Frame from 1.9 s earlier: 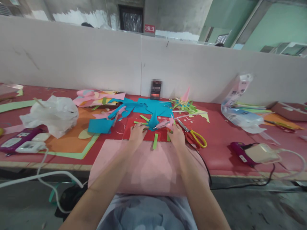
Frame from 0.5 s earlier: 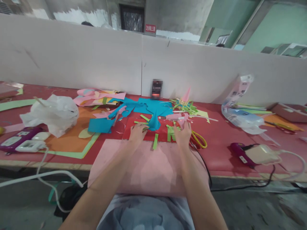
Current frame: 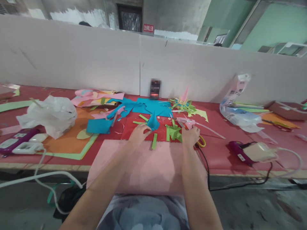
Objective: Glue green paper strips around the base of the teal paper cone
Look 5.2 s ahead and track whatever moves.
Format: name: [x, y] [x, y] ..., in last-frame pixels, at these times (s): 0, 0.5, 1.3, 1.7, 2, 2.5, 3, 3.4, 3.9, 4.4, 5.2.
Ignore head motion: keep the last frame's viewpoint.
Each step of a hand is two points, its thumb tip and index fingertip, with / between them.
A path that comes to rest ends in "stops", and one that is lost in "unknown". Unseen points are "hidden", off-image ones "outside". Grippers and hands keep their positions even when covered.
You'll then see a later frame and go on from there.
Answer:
green paper strip: [154, 141] [154, 141] [156, 136] [157, 129] [153, 129] [151, 129] [151, 128] [151, 129] [152, 133] stops
left hand: [151, 131]/[152, 132] [154, 134]/[154, 132] [152, 129]/[152, 130] [153, 127]/[152, 125] [152, 126]/[151, 127] [150, 125]/[147, 129] [148, 123]/[148, 128] [149, 124]/[147, 126] [151, 128]/[151, 128] stops
right hand: [185, 127]/[191, 125] [181, 123]/[181, 121] [163, 125]/[161, 130] [156, 132]/[157, 136] [156, 132]/[155, 131] [154, 134]/[154, 132] [155, 133]/[154, 132] [155, 136]/[153, 137] [153, 139]/[152, 141] stops

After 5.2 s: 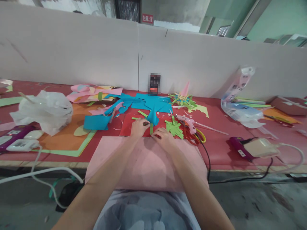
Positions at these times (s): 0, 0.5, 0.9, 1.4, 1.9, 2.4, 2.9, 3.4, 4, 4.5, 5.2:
green paper strip: [151, 130] [151, 131] [151, 132] [151, 132] [151, 132] [151, 133] [151, 132] [151, 133] [151, 131] [139, 127] [139, 127]
left hand: [150, 125]/[150, 124] [151, 126]/[151, 125] [151, 126]/[150, 125] [150, 126]/[150, 125] [150, 128]/[149, 125] [149, 128]/[149, 125] [150, 128]/[148, 125] [151, 127]/[149, 125] [149, 128]/[149, 125] [153, 104]/[152, 104] [158, 102]/[158, 102]
right hand: [152, 135]/[151, 137] [154, 131]/[152, 130] [156, 131]/[152, 125] [155, 131]/[152, 125] [155, 130]/[151, 127] [154, 129]/[150, 126] [155, 130]/[150, 125] [154, 130]/[151, 126] [156, 129]/[151, 125] [171, 122]/[166, 118] [172, 122]/[168, 119]

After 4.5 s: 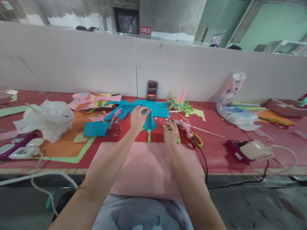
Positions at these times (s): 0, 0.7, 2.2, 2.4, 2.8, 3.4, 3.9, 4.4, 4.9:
left hand: [150, 110]/[149, 110] [155, 108]/[155, 108] [164, 142]/[166, 138] [163, 139]/[164, 140] [165, 141]/[166, 140] [165, 141]/[167, 136] [164, 138]/[166, 136] [162, 131]/[163, 130] [157, 128]/[157, 131]
right hand: [168, 127]/[163, 123] [169, 127]/[165, 124] [176, 127]/[174, 124] [177, 126]/[175, 123] [171, 129]/[169, 128] [169, 131]/[171, 131] [170, 130]/[172, 131] [165, 125]/[167, 127] [163, 127]/[165, 128]

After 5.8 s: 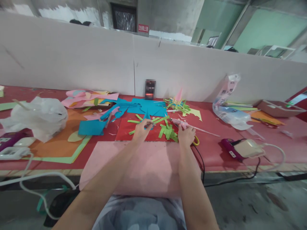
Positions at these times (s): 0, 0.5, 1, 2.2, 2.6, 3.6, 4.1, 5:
pink glue gun: [183, 125] [182, 123] [183, 119] [179, 120] [180, 120] [183, 118] stops
long green paper strip: [157, 121] [151, 120] [154, 131] [161, 133] [161, 133] [161, 130] [158, 132] [152, 134]
left hand: [152, 124]/[152, 123] [143, 124]/[143, 125] [146, 131]/[146, 132] [159, 126]/[162, 123] [161, 126]/[160, 125] [162, 125]/[164, 123] [163, 123]/[165, 122] [143, 132]/[144, 131]

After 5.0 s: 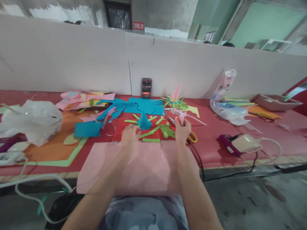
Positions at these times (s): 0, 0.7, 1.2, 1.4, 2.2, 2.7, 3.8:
pink glue gun: [179, 114] [179, 116] [179, 114] [178, 114] [169, 115] [168, 116] [157, 121]
green paper strip: hidden hidden [164, 127] [154, 119] [149, 137] [148, 142] [148, 142]
left hand: [140, 131]/[141, 131] [167, 133]/[170, 134] [165, 123]/[166, 123] [151, 119]/[151, 119] [143, 133]/[143, 130] [141, 136]/[140, 135] [141, 136]/[143, 130]
right hand: [177, 119]/[184, 118] [177, 120]/[182, 119] [176, 119]/[183, 118] [175, 118]/[181, 118] [167, 120]/[174, 117] [166, 121]/[172, 118] [160, 128]/[162, 123]

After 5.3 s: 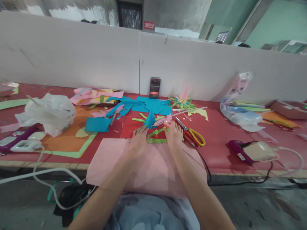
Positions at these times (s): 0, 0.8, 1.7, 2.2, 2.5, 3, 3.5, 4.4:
pink glue gun: [165, 121] [181, 119] [186, 125] stops
long green paper strip: [156, 132] [156, 132] [154, 134] [157, 123] [153, 125] [151, 125] [151, 132] [151, 133]
left hand: [148, 134]/[149, 130] [147, 132]/[148, 127] [146, 136]/[146, 135] [148, 129]/[149, 131] [151, 124]/[151, 126] [151, 122]/[150, 121] [151, 127]/[150, 127] [150, 128]/[151, 127]
right hand: [168, 129]/[168, 124] [179, 123]/[185, 122] [159, 129]/[160, 133] [168, 124]/[167, 125] [157, 133]/[155, 132] [154, 135]/[152, 135] [152, 137]/[152, 138] [152, 138]/[152, 139]

